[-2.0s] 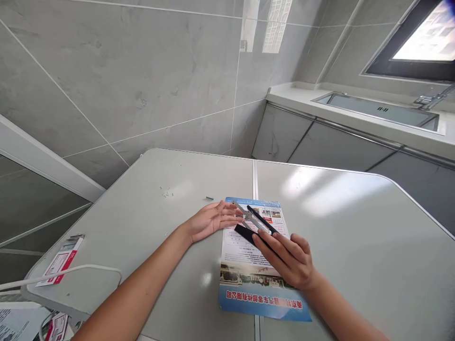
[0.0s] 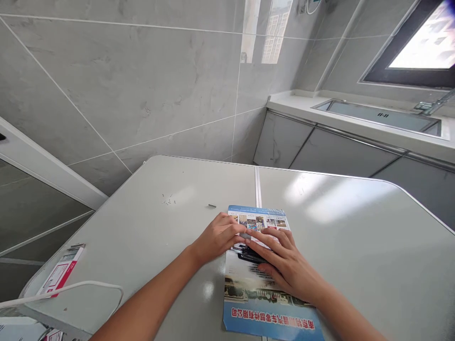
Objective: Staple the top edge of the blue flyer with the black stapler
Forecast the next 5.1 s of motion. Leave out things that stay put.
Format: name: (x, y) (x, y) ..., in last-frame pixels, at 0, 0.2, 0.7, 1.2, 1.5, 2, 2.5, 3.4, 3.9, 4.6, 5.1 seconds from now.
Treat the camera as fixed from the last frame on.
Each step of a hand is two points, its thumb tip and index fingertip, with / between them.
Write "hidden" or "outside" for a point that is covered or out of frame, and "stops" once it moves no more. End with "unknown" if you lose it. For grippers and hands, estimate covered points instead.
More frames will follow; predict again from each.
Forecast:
black stapler: (256, 254) (256, 254) (256, 254) (256, 254) (256, 254) (256, 254) (256, 254) (267, 255) (268, 246) (277, 239) (277, 240)
strip of staples: (212, 206) (212, 206) (212, 206) (212, 206) (212, 206) (212, 206) (213, 205) (226, 205) (227, 210) (242, 232) hidden
strip of staples: (245, 236) (246, 234) (247, 236) (247, 237) (247, 237) (247, 237) (292, 196) (309, 204) stops
left hand: (244, 236)/(249, 232) (245, 237)/(249, 232) (245, 238)/(248, 232) (246, 242)/(247, 233) (246, 240)/(247, 233) (245, 239)/(246, 234) (210, 207)/(216, 200) (222, 209)/(230, 205) (229, 212)/(231, 210) (243, 234)/(246, 232) (244, 233)/(246, 231)
right hand: (260, 261)/(246, 241) (261, 261)/(246, 240) (263, 263)/(247, 243) (263, 262)/(247, 244) (262, 263)/(246, 243) (262, 263)/(247, 243) (298, 215)/(293, 197) (261, 277)/(262, 254) (265, 254)/(260, 242) (267, 246)/(265, 234) (267, 246)/(266, 235)

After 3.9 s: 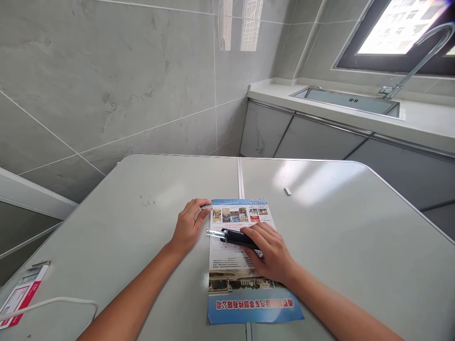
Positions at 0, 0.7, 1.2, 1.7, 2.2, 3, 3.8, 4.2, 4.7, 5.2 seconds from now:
black stapler: (242, 239) (249, 231) (248, 232) (250, 230) (243, 252) (289, 199) (282, 217) (280, 215) (274, 214) (274, 215)
strip of staples: (206, 207) (223, 226) hidden hidden hidden hidden hidden hidden hidden hidden
left hand: (208, 208)/(211, 206) (224, 228)/(227, 226) (225, 228)/(227, 225) (216, 224)/(223, 224) (226, 254)/(223, 235) (228, 241)/(234, 220) (224, 238)/(231, 220) (224, 242)/(231, 225) stops
right hand: (245, 245)/(240, 234) (247, 237)/(245, 226) (248, 237)/(245, 226) (249, 236)/(246, 225) (249, 258)/(240, 247) (285, 200)/(290, 194) (278, 222)/(272, 211) (274, 219)/(271, 209) (273, 216)/(263, 205) (273, 216)/(261, 207)

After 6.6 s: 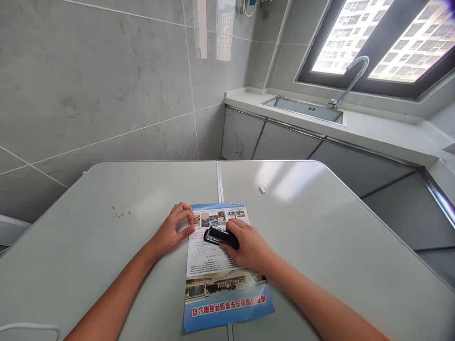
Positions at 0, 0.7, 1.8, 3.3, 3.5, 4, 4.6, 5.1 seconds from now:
black stapler: (222, 238) (263, 242) (266, 245) (266, 245) (266, 245) (263, 255) (196, 263) (174, 262)
blue flyer: (224, 260) (265, 263) (264, 260) (264, 260) (264, 260) (259, 266) (186, 269) (169, 273)
left hand: (196, 226)/(192, 227) (184, 225)/(166, 229) (142, 201)/(139, 220) (178, 209)/(170, 230) (206, 213)/(205, 218) (226, 221)/(231, 223) (155, 230)/(154, 236) (168, 213)/(174, 210)
right hand: (225, 245)/(228, 239) (265, 251)/(266, 242) (289, 201)/(304, 210) (270, 217)/(284, 225) (289, 239)/(280, 235) (276, 264)/(269, 246) (212, 277)/(201, 265) (190, 261)/(189, 243)

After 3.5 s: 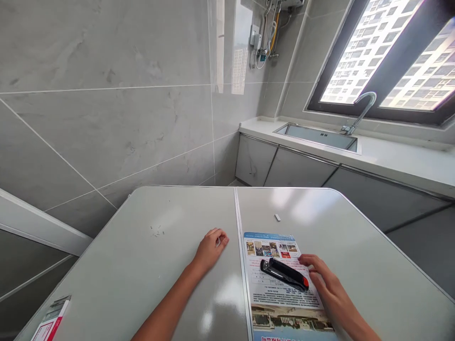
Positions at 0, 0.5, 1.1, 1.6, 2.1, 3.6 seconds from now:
black stapler: (284, 274) (282, 283) (220, 284) (202, 281) stops
blue flyer: (282, 289) (278, 294) (213, 288) (199, 291) stops
left hand: (228, 237)/(227, 242) (246, 246)/(250, 248) (186, 249)/(185, 254) (195, 234)/(200, 232) (205, 238)/(223, 230) (175, 223)/(169, 232)
right hand: (306, 270)/(298, 265) (295, 294)/(287, 275) (235, 299)/(225, 286) (216, 281)/(215, 264) (273, 222)/(272, 219) (212, 218)/(207, 217)

